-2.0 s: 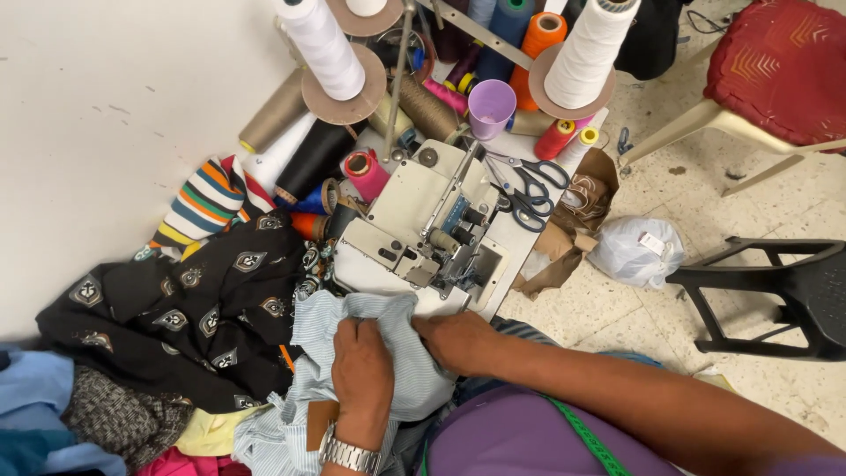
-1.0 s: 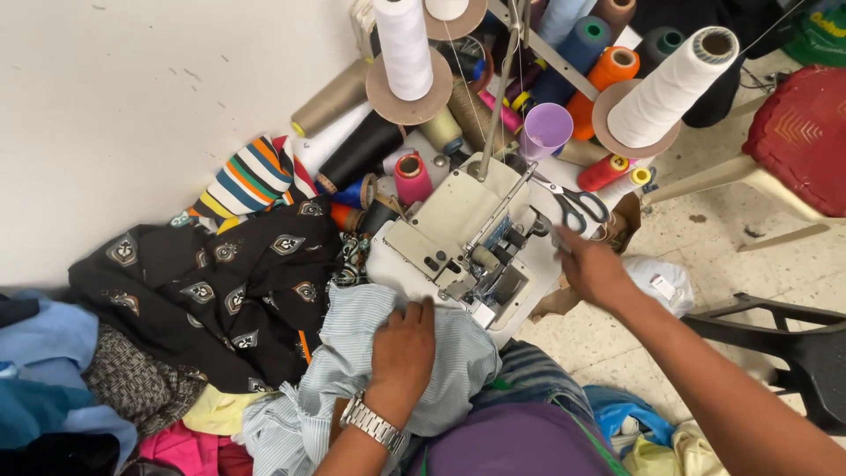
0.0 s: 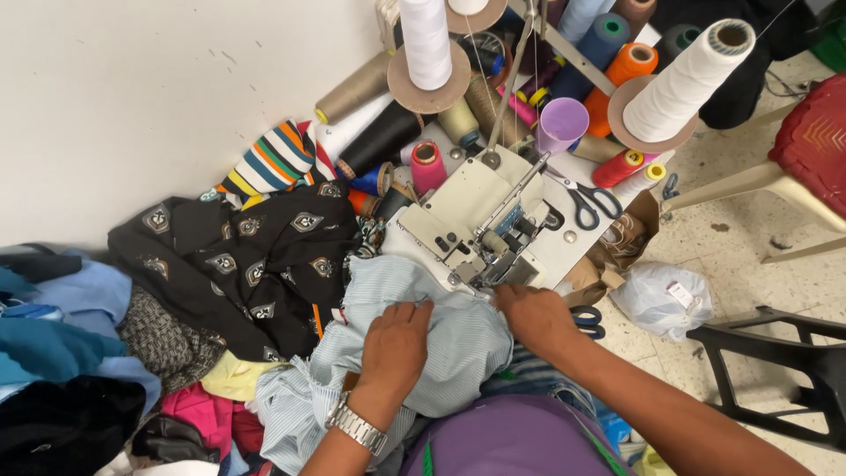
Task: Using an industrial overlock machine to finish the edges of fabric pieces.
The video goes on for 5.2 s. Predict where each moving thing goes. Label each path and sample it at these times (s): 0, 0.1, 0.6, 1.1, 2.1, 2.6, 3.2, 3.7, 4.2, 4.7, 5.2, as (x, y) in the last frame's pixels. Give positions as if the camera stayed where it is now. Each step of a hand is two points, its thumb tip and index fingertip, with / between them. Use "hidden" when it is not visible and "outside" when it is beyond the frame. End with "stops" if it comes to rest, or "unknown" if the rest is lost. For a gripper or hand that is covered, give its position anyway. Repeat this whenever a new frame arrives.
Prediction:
light blue striped garment: (390, 350) (394, 351) (408, 351) (412, 350) (386, 407) (401, 402) (390, 382) (392, 377) (393, 379) (390, 378) (394, 371)
dark-handled scissors: (571, 317) (587, 316) (570, 261) (562, 214) (565, 221) stops
left hand: (418, 325)/(428, 307) (403, 326)/(413, 309) (413, 297)/(418, 274) (392, 302)/(399, 291) (369, 379)/(365, 380) (417, 322)/(414, 327) (477, 308)/(468, 319) (469, 300)/(466, 301) (467, 317)/(472, 298) (462, 314)/(466, 292) (469, 312)/(468, 293)
right hand: (512, 304)/(508, 306) (524, 298)/(521, 295) (567, 216)/(574, 204) (565, 215)/(567, 202) (451, 339)/(451, 345) (470, 359)/(482, 369) (492, 311)/(488, 318) (488, 298)/(492, 311) (487, 291)/(496, 306) (490, 290)/(494, 305) (495, 312)/(502, 320)

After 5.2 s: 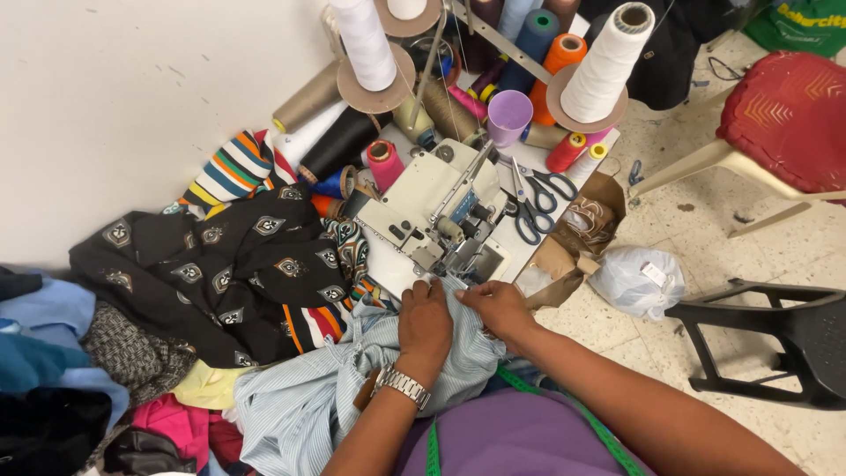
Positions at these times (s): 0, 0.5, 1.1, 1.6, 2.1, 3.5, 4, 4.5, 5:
light blue striped garment: (368, 364) (371, 363) (375, 353) (376, 341) (376, 338) (372, 336) (371, 327) (363, 323) (368, 327)
left hand: (438, 300)/(436, 283) (464, 313)/(458, 296) (454, 303)/(448, 283) (456, 308)/(454, 288) (441, 311)/(452, 292) (441, 343)/(457, 303) (434, 328)/(451, 295) (424, 313)/(438, 286) (471, 357)/(464, 302)
right hand: (460, 297)/(469, 305) (470, 300)/(470, 312) (465, 296)/(465, 303) (470, 303)/(472, 302) (469, 300)/(471, 306) (475, 305)/(493, 324) (469, 291)/(489, 309) (456, 281)/(483, 298) (468, 310)/(475, 308)

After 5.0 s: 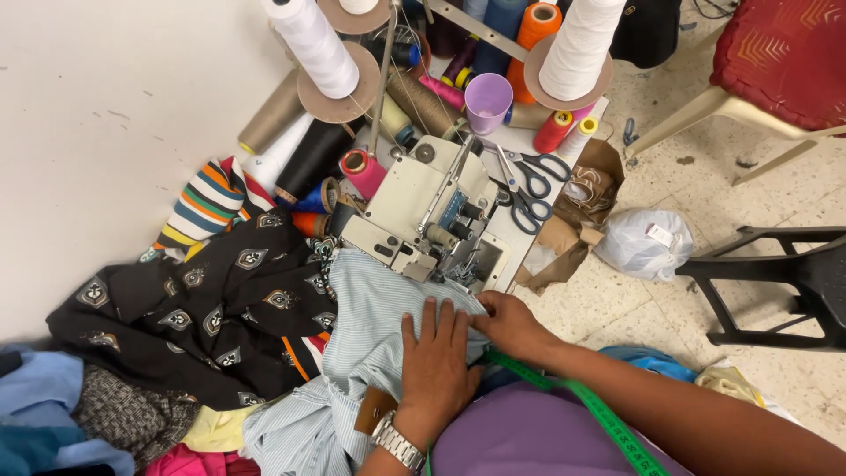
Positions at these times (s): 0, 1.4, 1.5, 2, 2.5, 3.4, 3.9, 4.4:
light blue striped garment: (366, 350) (370, 351) (371, 353) (367, 354) (360, 354) (354, 352) (352, 357) (346, 357)
left hand: (476, 366)/(461, 310) (455, 337)/(457, 305) (453, 334)/(456, 303) (443, 331)/(449, 302) (434, 327)/(443, 300) (425, 323)/(440, 294) (418, 322)/(432, 292) (408, 323)/(424, 292)
right hand: (468, 316)/(474, 313) (466, 291)/(469, 304) (467, 291)/(471, 304) (469, 304)/(469, 305) (464, 295)/(470, 311) (461, 290)/(460, 299) (458, 288)/(457, 300) (450, 300)/(449, 309)

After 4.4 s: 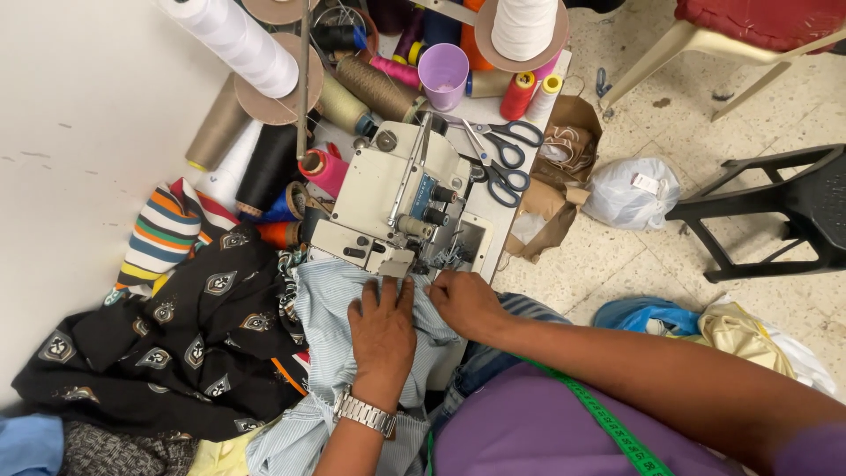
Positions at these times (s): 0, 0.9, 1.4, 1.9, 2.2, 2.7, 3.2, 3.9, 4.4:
light blue striped garment: (337, 364) (346, 386) (349, 367) (351, 369) (352, 372) (343, 386) (347, 391) (350, 423) (379, 417)
dark-handled scissors: (493, 169) (493, 169) (493, 169) (486, 153) (497, 166) (502, 259) (465, 288) (487, 339) (491, 314)
left hand: (397, 317)/(408, 283) (403, 337)/(401, 306) (393, 305)/(389, 274) (399, 301)/(387, 299) (398, 299)/(392, 309) (390, 309)/(392, 310) (402, 315)/(399, 311) (445, 379)/(437, 381) (441, 334)/(422, 346)
right hand: (435, 287)/(435, 296) (432, 313)/(437, 317) (466, 271)/(460, 277) (480, 151)/(482, 146) (488, 176)/(487, 164) (442, 280)/(437, 279) (441, 300)/(444, 286) (472, 352)/(460, 339) (470, 326)/(485, 335)

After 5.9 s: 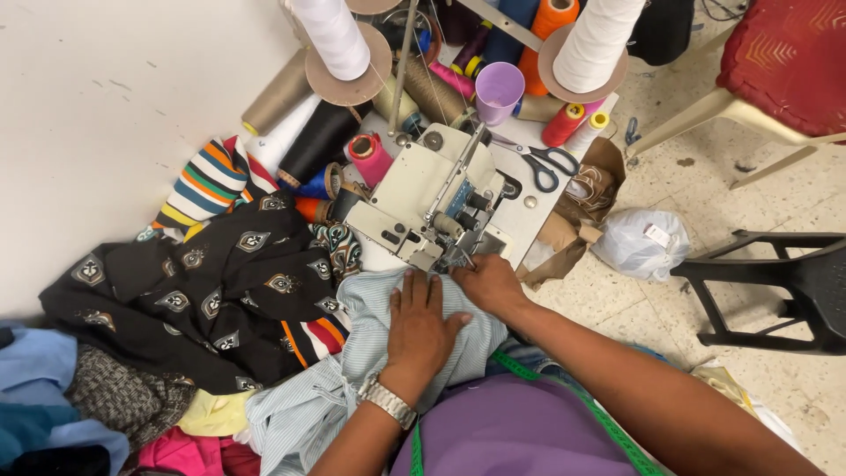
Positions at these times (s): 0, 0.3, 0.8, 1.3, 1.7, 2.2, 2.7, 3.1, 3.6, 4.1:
dark-handled scissors: (469, 262) (472, 264) (486, 277) (485, 273) stops
left hand: (469, 312)/(436, 280) (452, 313)/(434, 280) (450, 316)/(434, 279) (449, 313)/(434, 277) (445, 311)/(430, 275) (441, 310)/(425, 273) stops
right hand: (455, 274)/(463, 285) (456, 275)/(463, 287) (474, 286)/(479, 298) (472, 280)/(483, 296) stops

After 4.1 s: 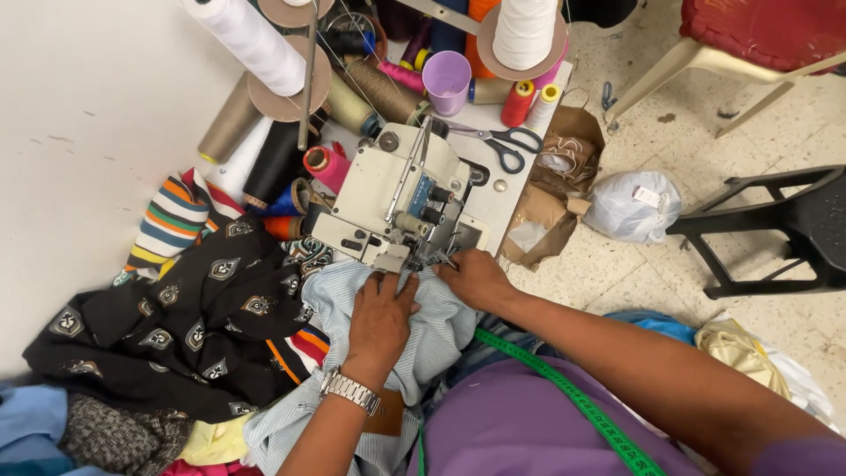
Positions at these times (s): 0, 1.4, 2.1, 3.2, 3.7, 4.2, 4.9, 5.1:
light blue striped garment: (364, 354) (357, 349) (350, 353) (352, 380) stops
dark-handled scissors: (451, 263) hidden hidden (448, 298) (486, 268) (506, 257) (503, 267) (503, 293)
left hand: (416, 303)/(414, 280) (401, 297)/(404, 277) (388, 294)/(389, 273) (379, 338)/(389, 304) (384, 314)/(379, 302) (395, 297)/(383, 288) (377, 296)/(376, 296) (362, 297)/(367, 303)
right hand: (441, 268)/(458, 286) (429, 289)/(441, 294) (417, 299)/(421, 300) (451, 303)/(449, 304) (445, 275)/(446, 269) (443, 270)/(447, 271) (431, 277)/(432, 277) (420, 303)/(424, 302)

